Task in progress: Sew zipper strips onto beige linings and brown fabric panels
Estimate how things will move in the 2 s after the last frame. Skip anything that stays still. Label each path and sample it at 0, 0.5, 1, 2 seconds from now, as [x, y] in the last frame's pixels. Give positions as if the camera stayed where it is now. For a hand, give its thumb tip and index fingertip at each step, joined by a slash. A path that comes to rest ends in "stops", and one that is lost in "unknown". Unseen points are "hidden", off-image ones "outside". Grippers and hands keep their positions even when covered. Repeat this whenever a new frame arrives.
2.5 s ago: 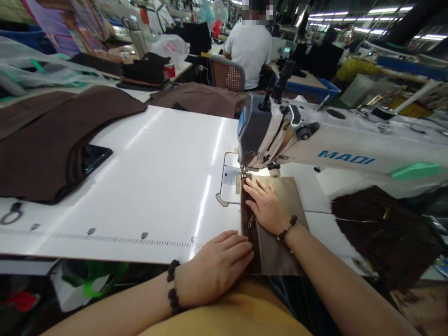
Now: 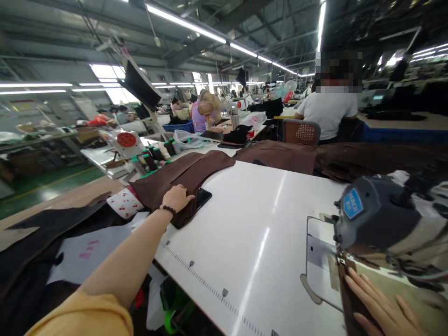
beige lining with zipper strip: [392, 308] [392, 308] [392, 308] outside
brown fabric panel with slit: [183, 179] [184, 179] [201, 208] [268, 240]
left hand: [194, 195]/[187, 194] [185, 182]/[181, 180] [254, 201]/[258, 201] [305, 309]/[326, 302]

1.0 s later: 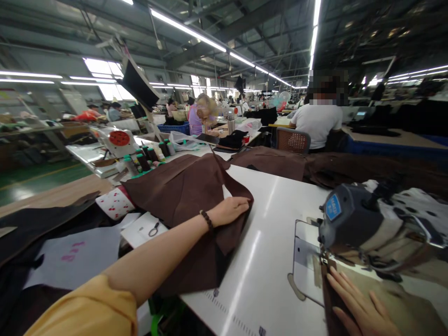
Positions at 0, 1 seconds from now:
beige lining with zipper strip: [374, 308] outside
brown fabric panel with slit: [196, 210] [258, 241]
left hand: [248, 204]/[252, 204] [291, 306]/[310, 299]

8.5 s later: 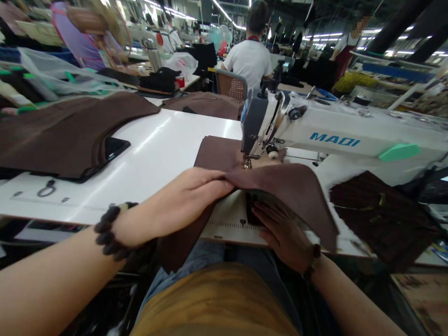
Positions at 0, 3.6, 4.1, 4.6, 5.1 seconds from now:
beige lining with zipper strip: [270, 207] [288, 181] stops
brown fabric panel with slit: [242, 182] [251, 213] [249, 213] [248, 211] [248, 209]
left hand: [234, 183]/[242, 189] [248, 236]/[253, 219] stops

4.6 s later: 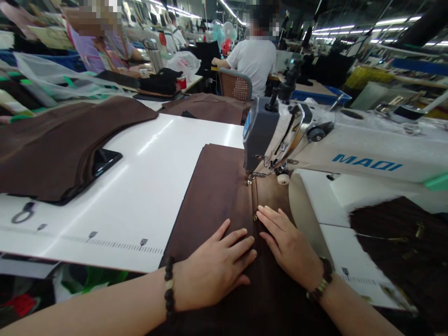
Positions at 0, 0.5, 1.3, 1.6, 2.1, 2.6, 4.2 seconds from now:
beige lining with zipper strip: [302, 210] [303, 207] [296, 194] [295, 190] [296, 187] [297, 186] [297, 183]
brown fabric panel with slit: [252, 243] [252, 239] [246, 214] [246, 206] [247, 200] stops
left hand: [252, 282]/[259, 255] [251, 278]/[258, 251] [247, 229]/[254, 214] [246, 217]/[254, 206] [246, 212]/[253, 200] [247, 214]/[253, 198] [252, 229]/[246, 229]
right hand: [266, 231]/[255, 214] [263, 228]/[255, 212] [259, 198]/[254, 186] [257, 190]/[253, 181] [256, 188]/[254, 187] [256, 188]/[254, 187] [260, 189]/[257, 192]

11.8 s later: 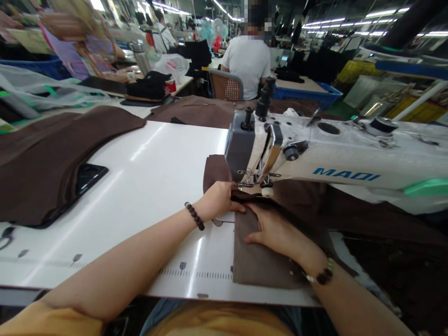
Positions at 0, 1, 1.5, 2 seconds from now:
beige lining with zipper strip: [273, 245] [261, 204] [253, 207] hidden
brown fabric panel with slit: [287, 199] [294, 206] [281, 197] [267, 208]
left hand: [243, 207]/[244, 195] [243, 204]/[244, 209] [239, 201]/[235, 205] [245, 210]/[235, 208]

